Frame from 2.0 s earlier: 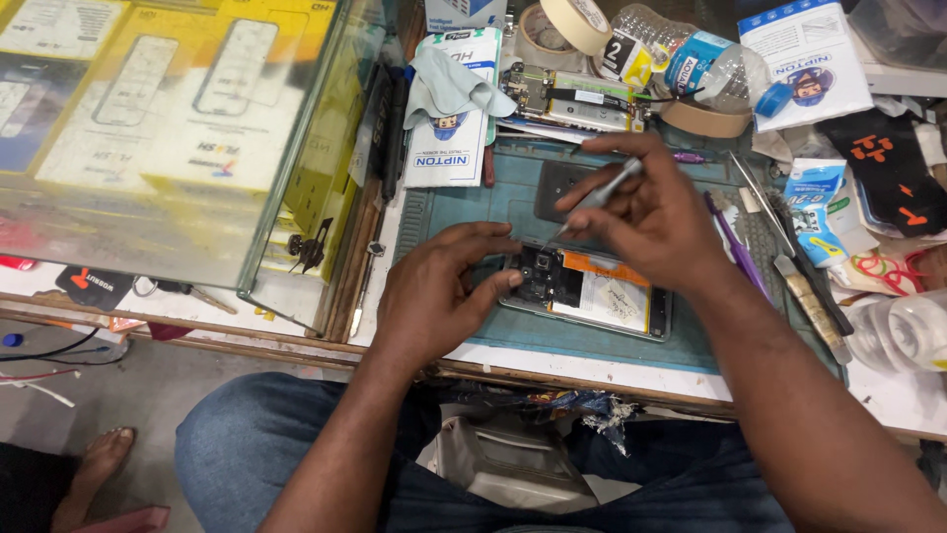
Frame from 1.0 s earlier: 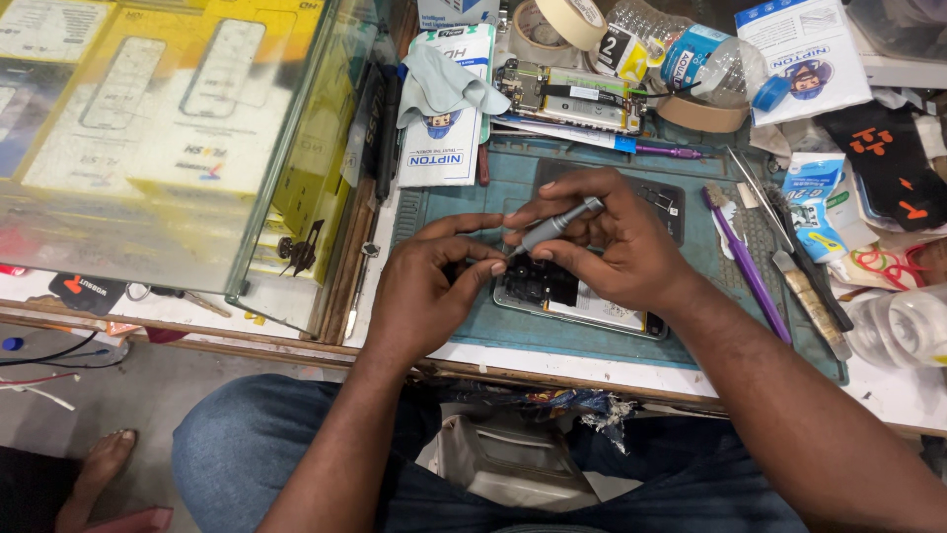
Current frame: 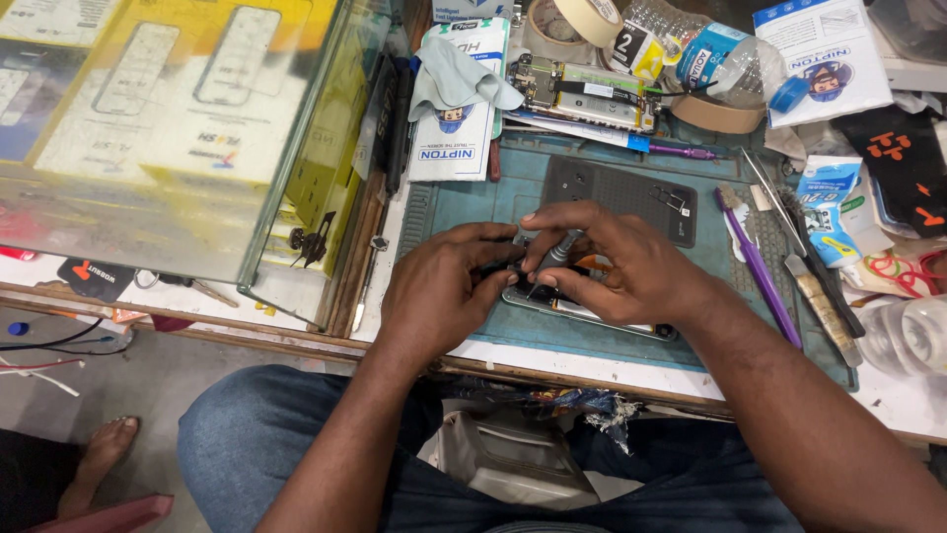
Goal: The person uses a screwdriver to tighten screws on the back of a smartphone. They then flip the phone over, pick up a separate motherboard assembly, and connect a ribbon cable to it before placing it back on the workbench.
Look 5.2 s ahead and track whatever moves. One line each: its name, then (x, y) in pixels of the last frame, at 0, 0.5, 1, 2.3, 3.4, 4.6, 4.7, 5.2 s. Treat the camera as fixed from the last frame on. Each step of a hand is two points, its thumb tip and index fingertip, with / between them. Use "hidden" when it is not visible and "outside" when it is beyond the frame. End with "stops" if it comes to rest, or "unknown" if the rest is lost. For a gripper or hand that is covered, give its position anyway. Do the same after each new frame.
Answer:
grey precision screwdriver: (559, 252) (560, 259) (551, 268) (542, 285) (543, 278) (701, 169) (698, 179) (673, 193)
smartphone with black screen: (589, 296) (586, 297) (582, 291) (567, 294) (572, 292) (594, 288) stops
green phone back cover with black lining: (620, 200) (620, 200) (620, 200) (620, 200) (620, 200) (620, 200) (621, 202) (602, 216)
left hand: (506, 280)/(512, 253) (505, 281)/(513, 254) (506, 280)/(514, 253) (514, 286)/(514, 249) (507, 285)/(513, 251) (530, 297)/(515, 240) stops
right hand: (546, 281)/(530, 219) (547, 289)/(530, 227) (529, 309)/(519, 241) (530, 311)/(500, 262) (533, 311)/(510, 259) (687, 196)/(677, 163) (673, 198)/(674, 177) (653, 212)/(667, 192)

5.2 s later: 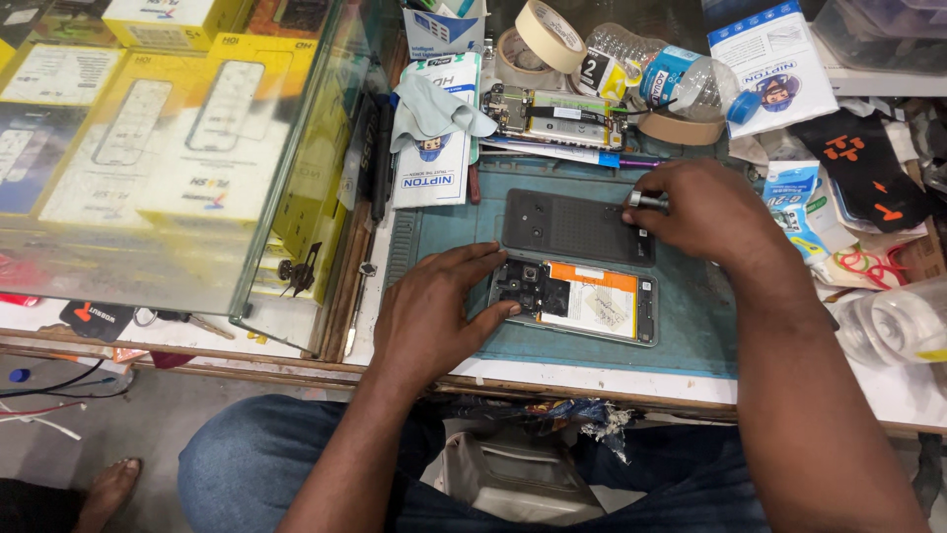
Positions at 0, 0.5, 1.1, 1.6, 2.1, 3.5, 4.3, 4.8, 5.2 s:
grey precision screwdriver: (647, 201) (664, 182) (617, 212) (654, 201) (604, 306) (597, 271) (602, 263) (634, 283) (656, 289)
smartphone with black screen: (574, 298) (575, 299) (573, 298) (573, 300) (558, 316) (579, 305) (572, 302) (577, 301) (582, 301)
green phone back cover with black lining: (579, 228) (577, 229) (576, 230) (584, 231) (562, 281) (576, 299) (571, 299) (579, 299) (585, 301)
left hand: (514, 309)/(499, 256) (513, 312)/(497, 256) (521, 321)/(495, 247) (524, 331)/(482, 209) (525, 344)/(505, 243) (504, 313)/(509, 258) (510, 320)/(506, 260) (523, 321)/(523, 258) (543, 325)/(529, 255)
right hand: (629, 221)/(642, 201) (652, 195)/(666, 178) (591, 252)/(596, 201) (617, 228)/(616, 199) (586, 352)/(568, 307) (569, 320)/(546, 258) (578, 309)/(549, 262) (623, 329)/(586, 280) (634, 337)/(605, 276)

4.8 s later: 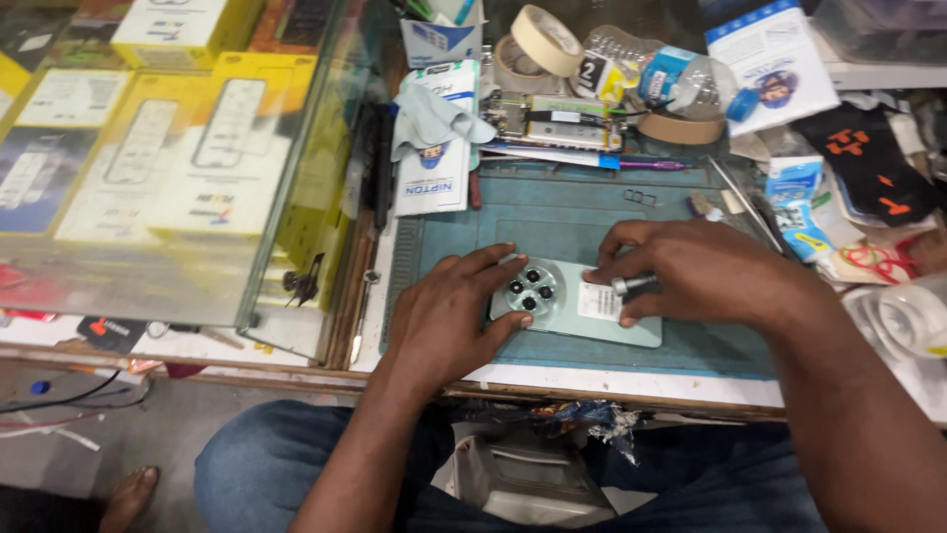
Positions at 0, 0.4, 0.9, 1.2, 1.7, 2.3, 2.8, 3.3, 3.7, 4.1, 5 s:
grey precision screwdriver: (635, 283) (656, 288) (675, 292) (705, 298) (700, 323) (678, 344) (670, 346) (690, 344) (705, 345) (716, 387) (569, 203)
smartphone with black screen: (579, 302) (583, 302) (588, 307) (592, 308) (598, 318) (597, 319) (591, 316) (593, 320) (606, 325) (588, 401) (503, 240)
green phone back cover with black lining: (579, 301) (583, 301) (588, 307) (592, 308) (598, 321) (597, 322) (591, 319) (593, 323) (605, 333) hidden hidden
left hand: (525, 323)/(523, 261) (545, 327)/(529, 258) (550, 341)/(548, 261) (552, 338)/(547, 263) (558, 309)/(551, 281) (555, 307)/(562, 282) (534, 308)/(528, 282) (530, 312)/(531, 295) (535, 333)/(534, 320) (580, 358)/(592, 346) (510, 231)/(504, 215)
right hand: (625, 330)/(587, 281) (636, 337)/(606, 277) (639, 331)/(653, 275) (651, 313)/(651, 281) (652, 322)/(653, 298) (641, 352)/(652, 296) (633, 362)/(656, 282) (655, 343)/(656, 307) (675, 344)/(669, 317) (705, 380)/(663, 355) (634, 196)/(639, 185)

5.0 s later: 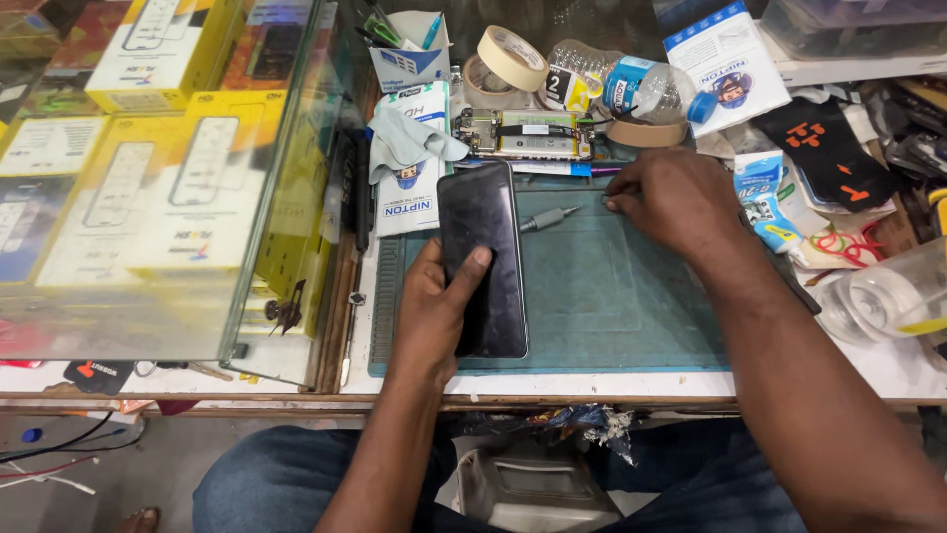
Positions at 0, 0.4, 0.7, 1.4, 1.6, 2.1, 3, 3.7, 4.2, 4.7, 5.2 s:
smartphone with black screen: (482, 261) (472, 246) (451, 244) (455, 246) (456, 247) (474, 256) (500, 267) (487, 262) (520, 299) (510, 313) (531, 324)
small black SIM tray: (603, 215) (595, 217) (547, 282) (528, 299) hidden hidden hidden hidden hidden hidden hidden
left hand: (488, 252)/(482, 235) (492, 248)/(474, 225) (475, 245)/(438, 219) (486, 249)/(442, 222) (489, 252)/(444, 223) (504, 267)/(468, 229) (517, 272)/(490, 238) (495, 267)/(477, 229) (519, 282)/(534, 249) (525, 285)/(544, 272) (529, 300)/(540, 281)
right hand: (611, 206)/(615, 195) (585, 220)/(590, 210) (551, 288)/(546, 278) (536, 308)/(538, 302) (542, 314)/(536, 304) (535, 332)/(530, 328) (524, 271)/(573, 289) (507, 295)/(547, 311) (552, 320)/(530, 271) (551, 320)/(543, 285) (574, 315)/(567, 284)

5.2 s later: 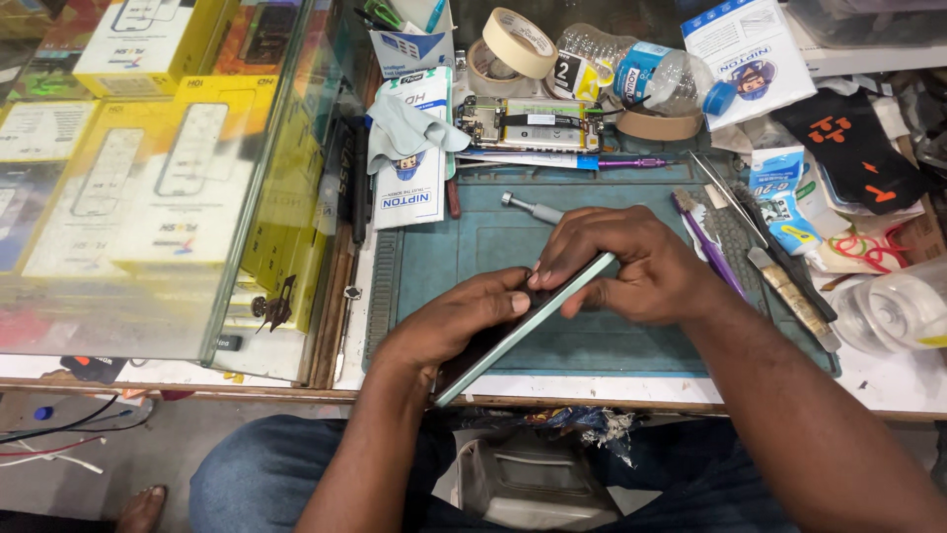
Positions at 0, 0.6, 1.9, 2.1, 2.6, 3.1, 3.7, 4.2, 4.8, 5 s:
smartphone with black screen: (521, 326) (506, 264) (483, 282) (499, 278) (523, 294) (503, 276) (507, 274) (514, 282) (522, 298) (527, 297)
green phone back cover with black lining: hidden (509, 271) (483, 282) (499, 278) hidden hidden hidden hidden hidden hidden
left hand: (519, 302)/(534, 280) (477, 278)/(474, 263) (455, 257)/(448, 243) (458, 276)/(437, 205) (499, 303)/(481, 285) (478, 275)/(461, 260) (470, 269)/(450, 255) (477, 274)/(462, 259) (492, 283)/(442, 223) (488, 293)/(442, 248)
right hand: (563, 319)/(556, 287) (561, 241)/(556, 236) (525, 334)/(481, 230) (550, 322)/(495, 222) (578, 327)/(529, 309) (545, 274)/(533, 249) (564, 292)/(567, 265) (564, 323)/(557, 299) (559, 325)/(546, 267) (563, 334)/(545, 260)

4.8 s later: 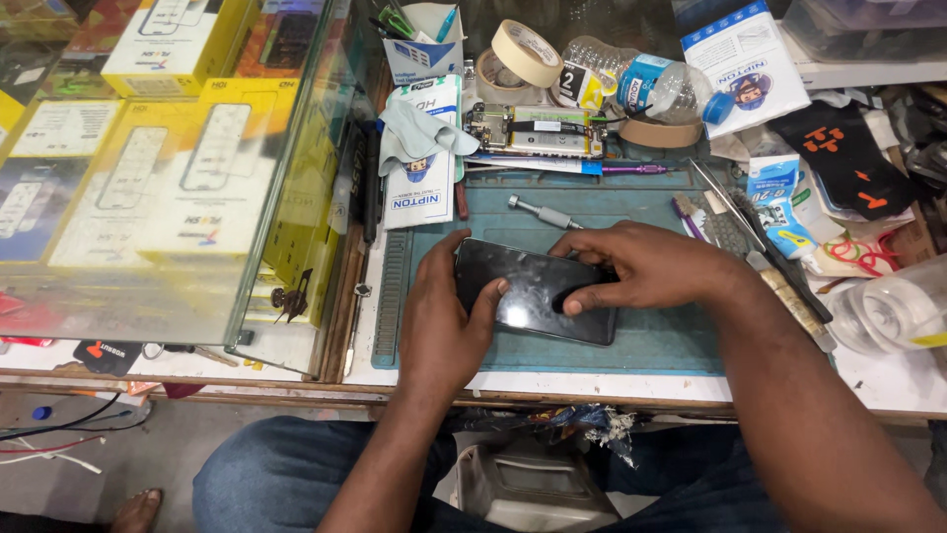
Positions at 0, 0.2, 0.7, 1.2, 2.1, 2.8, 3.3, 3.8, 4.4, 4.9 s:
phone motherboard assembly with battery: (534, 130) (534, 130) (534, 130) (534, 130) (534, 130) (534, 133) (540, 134) (550, 152) (613, 231) (625, 233)
left hand: (507, 275)/(461, 216) (500, 287)/(456, 242) (505, 293)/(456, 239) (512, 334)/(469, 236) (516, 336)/(471, 242) (515, 337)/(470, 243) (516, 338)/(469, 245) (517, 342)/(472, 249) (516, 345)/(495, 245) (522, 332)/(497, 244)
right hand: (570, 319)/(556, 265) (572, 327)/(555, 258) (562, 341)/(535, 256) (575, 334)/(546, 243) (553, 182)/(544, 104) (559, 181)/(551, 102) (566, 177)/(555, 104) (579, 202)/(570, 116) (639, 283)/(622, 191) (648, 288)/(633, 199)

